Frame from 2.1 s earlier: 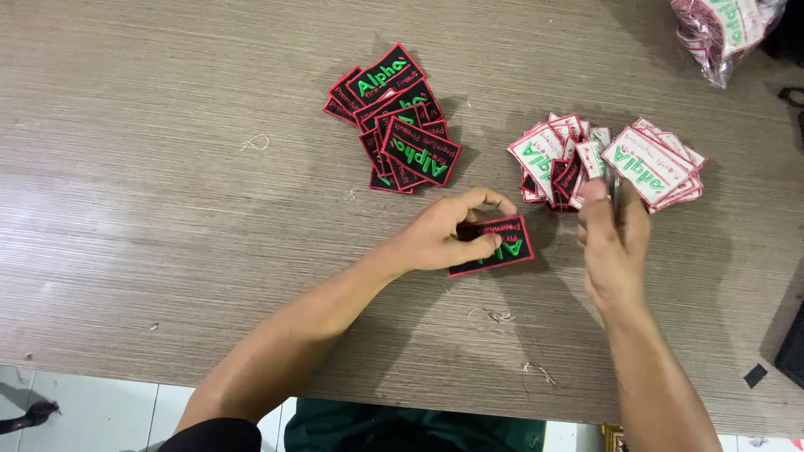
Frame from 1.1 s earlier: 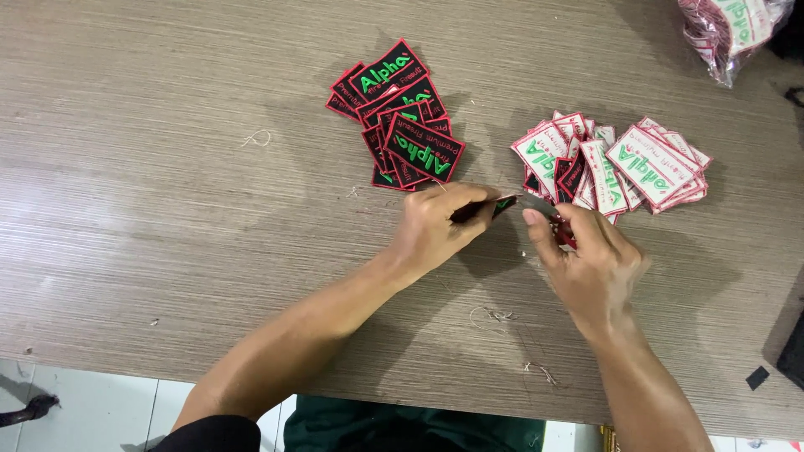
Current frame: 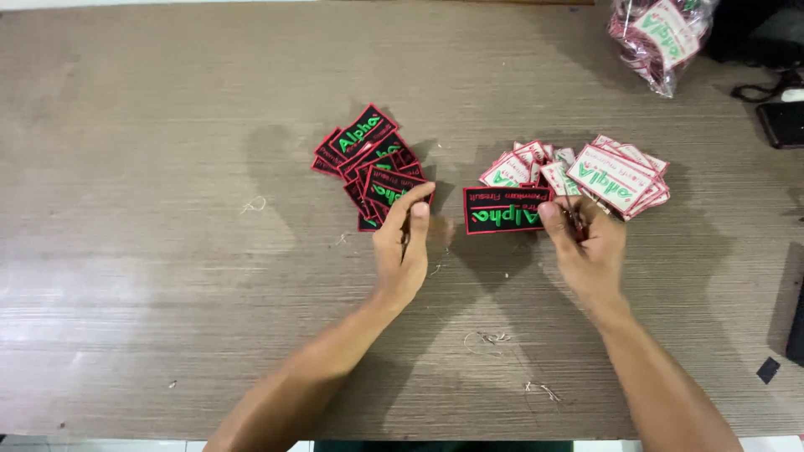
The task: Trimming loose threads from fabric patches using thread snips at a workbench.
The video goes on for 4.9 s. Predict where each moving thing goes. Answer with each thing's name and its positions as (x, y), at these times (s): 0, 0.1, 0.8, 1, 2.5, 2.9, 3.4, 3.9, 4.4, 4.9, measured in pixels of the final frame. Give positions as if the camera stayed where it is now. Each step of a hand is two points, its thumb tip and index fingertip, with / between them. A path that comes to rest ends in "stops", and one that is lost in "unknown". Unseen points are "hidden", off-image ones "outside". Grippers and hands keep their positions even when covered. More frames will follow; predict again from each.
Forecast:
red-handled thread snips: (573, 218) (570, 221) (549, 256) (549, 249) (533, 294) (531, 242) (523, 248) (539, 247) (544, 235) (549, 224)
black Alpha patch with red border: (507, 210) (504, 213) (480, 230) (467, 232) (456, 223) (457, 226) (458, 228) (461, 231) (464, 227) (489, 230)
left hand: (418, 208)/(431, 186) (430, 213)/(429, 188) (477, 246)/(491, 217) (481, 239)/(478, 244) (459, 228)/(458, 235) (457, 230)/(464, 223) (458, 230)/(465, 227) (463, 237)/(461, 233) (465, 232)/(464, 227) (465, 232)/(470, 222)
right hand: (543, 208)/(548, 218) (541, 211)/(545, 221) (518, 246)/(519, 238) (525, 235)/(529, 229) (488, 309)/(484, 306) (509, 240)/(528, 226) (501, 247)/(522, 236) (524, 245)/(531, 238) (572, 210)/(549, 242) (549, 230)/(557, 215)

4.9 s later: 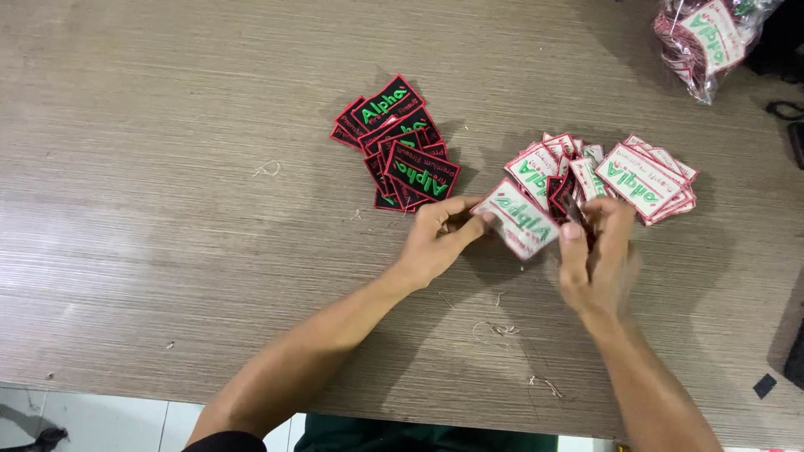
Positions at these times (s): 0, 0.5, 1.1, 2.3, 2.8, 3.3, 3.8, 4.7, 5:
red-handled thread snips: (577, 218) (539, 235) (563, 245) (542, 245) (556, 254) (561, 229) (616, 211) (601, 206) (596, 214)
black Alpha patch with red border: (516, 218) (515, 218) (519, 231) (482, 252) (486, 258) (502, 250) (543, 219) (516, 218) (510, 225)
left hand: (491, 217)/(496, 208) (500, 220)/(506, 208) (496, 228)/(509, 214) (492, 218)/(499, 209) (493, 226)/(503, 219) (487, 207)/(499, 203) (502, 249)/(509, 241) (487, 220)/(492, 210) (459, 184)/(489, 198)
right hand: (576, 224)/(584, 210) (522, 232)/(544, 228) (537, 226)/(546, 227) (525, 238)/(541, 242) (525, 237)/(532, 244) (522, 230)/(526, 235) (588, 206)/(590, 218) (560, 208)/(570, 211) (556, 211)/(565, 211)

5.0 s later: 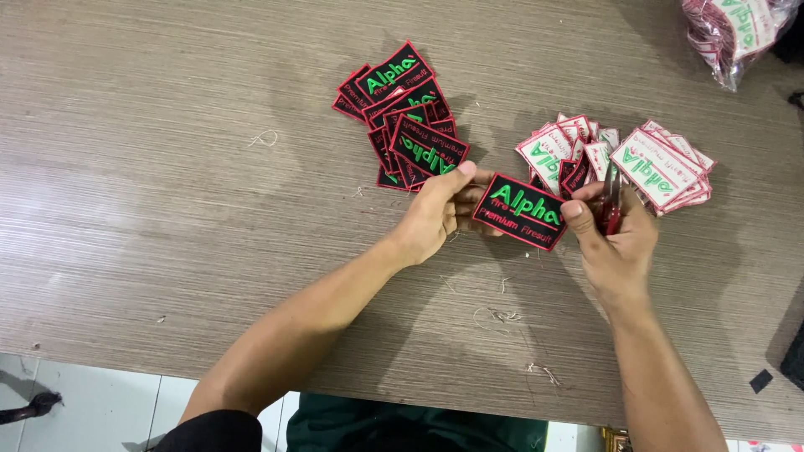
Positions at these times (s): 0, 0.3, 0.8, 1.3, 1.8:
left hand: (470, 165)/(500, 181) (467, 160)/(508, 188) (511, 206)/(519, 189) (513, 213)/(520, 192) (495, 192)/(516, 189)

